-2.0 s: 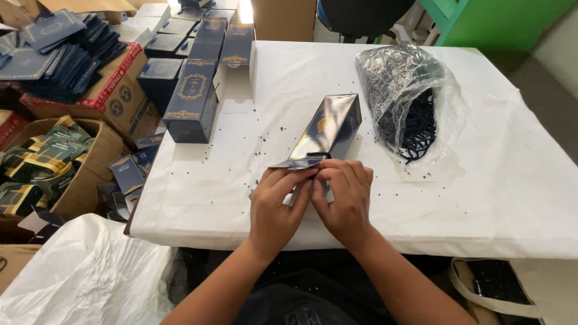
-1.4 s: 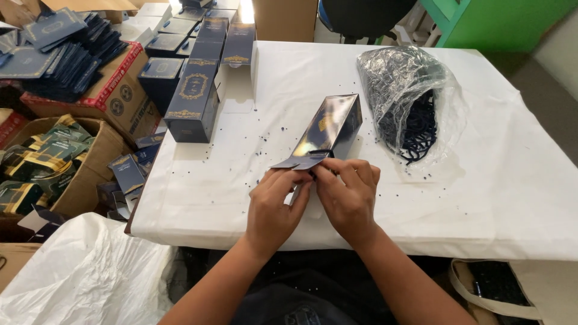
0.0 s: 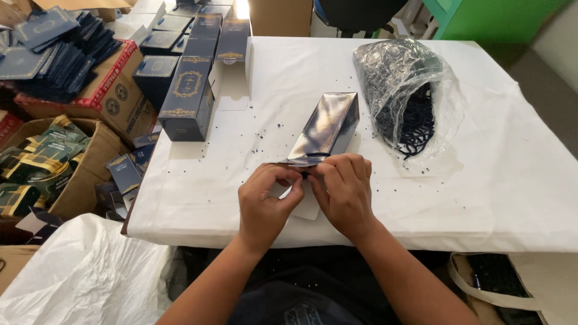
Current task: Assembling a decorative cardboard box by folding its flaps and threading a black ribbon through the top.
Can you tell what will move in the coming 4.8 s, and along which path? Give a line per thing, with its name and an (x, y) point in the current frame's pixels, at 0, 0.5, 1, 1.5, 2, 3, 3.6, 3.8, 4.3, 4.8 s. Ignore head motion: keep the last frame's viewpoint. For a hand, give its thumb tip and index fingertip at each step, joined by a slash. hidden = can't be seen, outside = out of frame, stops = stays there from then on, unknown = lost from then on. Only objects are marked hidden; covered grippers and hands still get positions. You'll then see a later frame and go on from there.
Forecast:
navy gift box with gold ornament: (323, 133) (328, 130) (328, 132) (331, 136) stops
left hand: (298, 177)/(296, 179) (297, 172)/(295, 171) (302, 174)/(297, 172) (302, 174)/(301, 174) (298, 169)/(299, 170) (304, 179)/(301, 174) (301, 179)/(300, 174) (298, 178)/(298, 173) (298, 181)/(294, 183) (307, 184)/(303, 169)

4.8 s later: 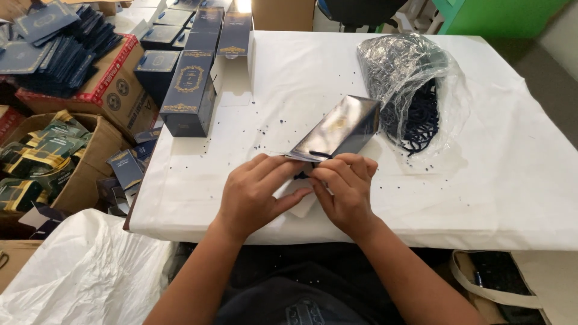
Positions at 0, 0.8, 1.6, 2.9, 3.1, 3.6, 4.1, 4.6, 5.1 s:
navy gift box with gold ornament: (336, 134) (336, 136) (328, 141) (342, 111) (261, 58) (103, 198) stops
black ribbon cord: (314, 161) (315, 163) (316, 158) (328, 197) (274, 200) (183, 206) (116, 210) stops
navy gift box with gold ornament: (236, 42) (236, 42) (236, 42) (236, 42) (236, 42) (236, 42) (236, 42) (236, 42) (299, 93)
left hand: (309, 180)/(305, 165) (301, 181)/(300, 178) (263, 148)/(256, 161) (319, 177)/(290, 113) (225, 94)/(221, 81) (47, 111)/(51, 113) (213, 121)/(159, 73) (273, 108)/(261, 88) (332, 159)/(330, 127)
right hand: (309, 176)/(311, 176) (308, 179)/(310, 175) (359, 156)/(349, 172) (341, 224)/(369, 136) (347, 196)/(363, 135) (337, 182)/(341, 151) (275, 201)/(277, 171) (278, 205)/(280, 183) (330, 184)/(323, 188)

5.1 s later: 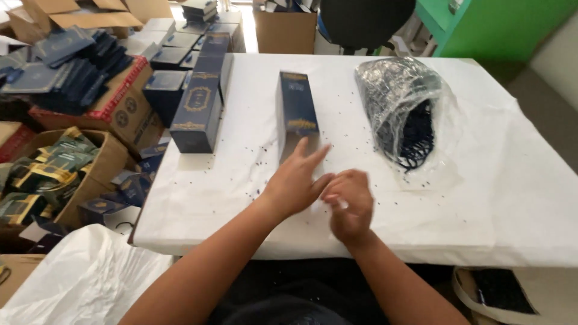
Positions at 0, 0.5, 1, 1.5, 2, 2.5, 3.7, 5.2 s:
navy gift box with gold ornament: (298, 113) (313, 133) (313, 133) (313, 133) (313, 133) (312, 132) (306, 137) (306, 131)
black ribbon cord: hidden hidden (436, 134) (572, 169) (368, 156) (402, 201) (341, 213) (338, 209)
left hand: (331, 175)/(328, 144) (266, 148)/(262, 149) (269, 156)/(265, 158) (269, 157)/(264, 166) (268, 153)/(264, 152) (329, 203)/(338, 174) (308, 173)/(305, 174) (312, 179)/(312, 191)
right hand: (328, 199)/(321, 203) (440, 148)/(426, 137) (446, 141)/(439, 136) outside (365, 158)/(364, 154) (327, 180)/(338, 167) (321, 185)/(324, 184) (347, 177)/(339, 165)

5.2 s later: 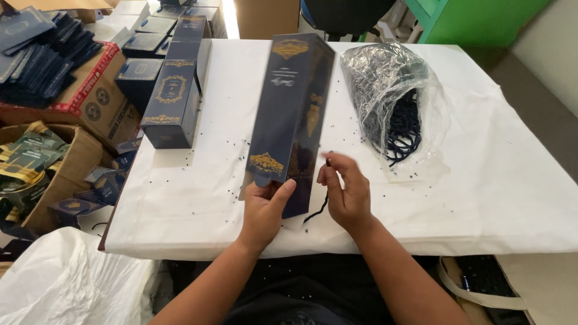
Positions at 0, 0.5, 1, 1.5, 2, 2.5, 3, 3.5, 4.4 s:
navy gift box with gold ornament: (287, 122) (288, 123) (286, 121) (287, 117) (292, 115) (297, 117) (297, 129) (294, 137) (300, 134)
black ribbon cord: (322, 204) (332, 189) (327, 190) (326, 194) (324, 202) (322, 206) (320, 207) (321, 208) (321, 201)
left hand: (294, 173)/(294, 186) (302, 186)/(302, 173) (302, 184)/(302, 171) (306, 188)/(306, 171) (307, 193)/(308, 179) (310, 192)/(308, 180) (283, 190)/(298, 176) (299, 181)/(302, 171) (301, 178)/(302, 176)
right hand: (331, 170)/(323, 157) (312, 170)/(314, 167) (317, 165)/(313, 162) (313, 170)/(312, 170) stops

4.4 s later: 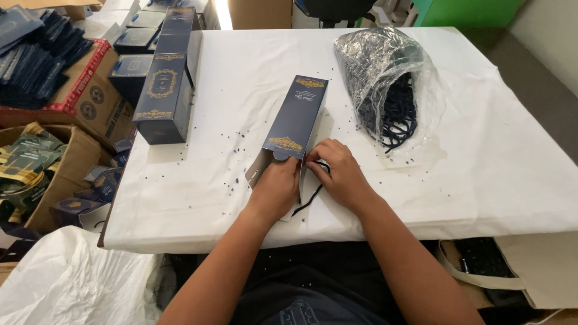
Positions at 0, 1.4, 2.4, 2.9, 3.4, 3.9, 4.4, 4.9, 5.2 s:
black ribbon cord: (317, 190) (317, 192) (318, 191) (318, 193) (318, 194) (318, 192) (318, 193) (303, 210) (301, 186)
left hand: (297, 169)/(298, 167) (298, 167)/(301, 166) (301, 166)/(297, 168) (301, 165)/(302, 161) (305, 165)/(300, 161) (298, 168)/(298, 167) (299, 162)/(299, 169) (304, 173)/(299, 179) (290, 195)/(284, 202)
right hand: (308, 161)/(310, 164) (309, 162)/(311, 165) (309, 163)/(311, 164) (308, 165)/(312, 166) (308, 163)/(312, 166) (308, 164)/(312, 167) (309, 164)/(313, 167) (294, 181)/(280, 166) (302, 180)/(301, 175)

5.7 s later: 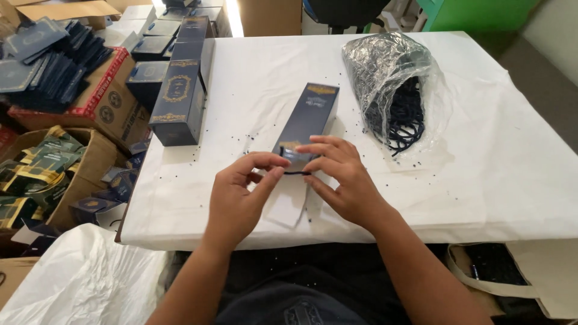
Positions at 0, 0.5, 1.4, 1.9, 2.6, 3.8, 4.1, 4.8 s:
navy gift box with gold ornament: (306, 130) (306, 141) stops
left hand: (281, 169)/(286, 164) (276, 172)/(282, 148) (288, 184)/(270, 135) (294, 188)/(291, 148) (298, 182)/(288, 149) (286, 175)/(277, 144) (300, 181)/(291, 162) (293, 179)/(291, 167)
right hand: (304, 176)/(302, 174) (297, 175)/(296, 173) (295, 183)/(298, 186) (305, 184)/(305, 190) (305, 176)/(300, 169) (309, 176)/(297, 171) (312, 180)/(307, 175) (307, 182)/(304, 177)

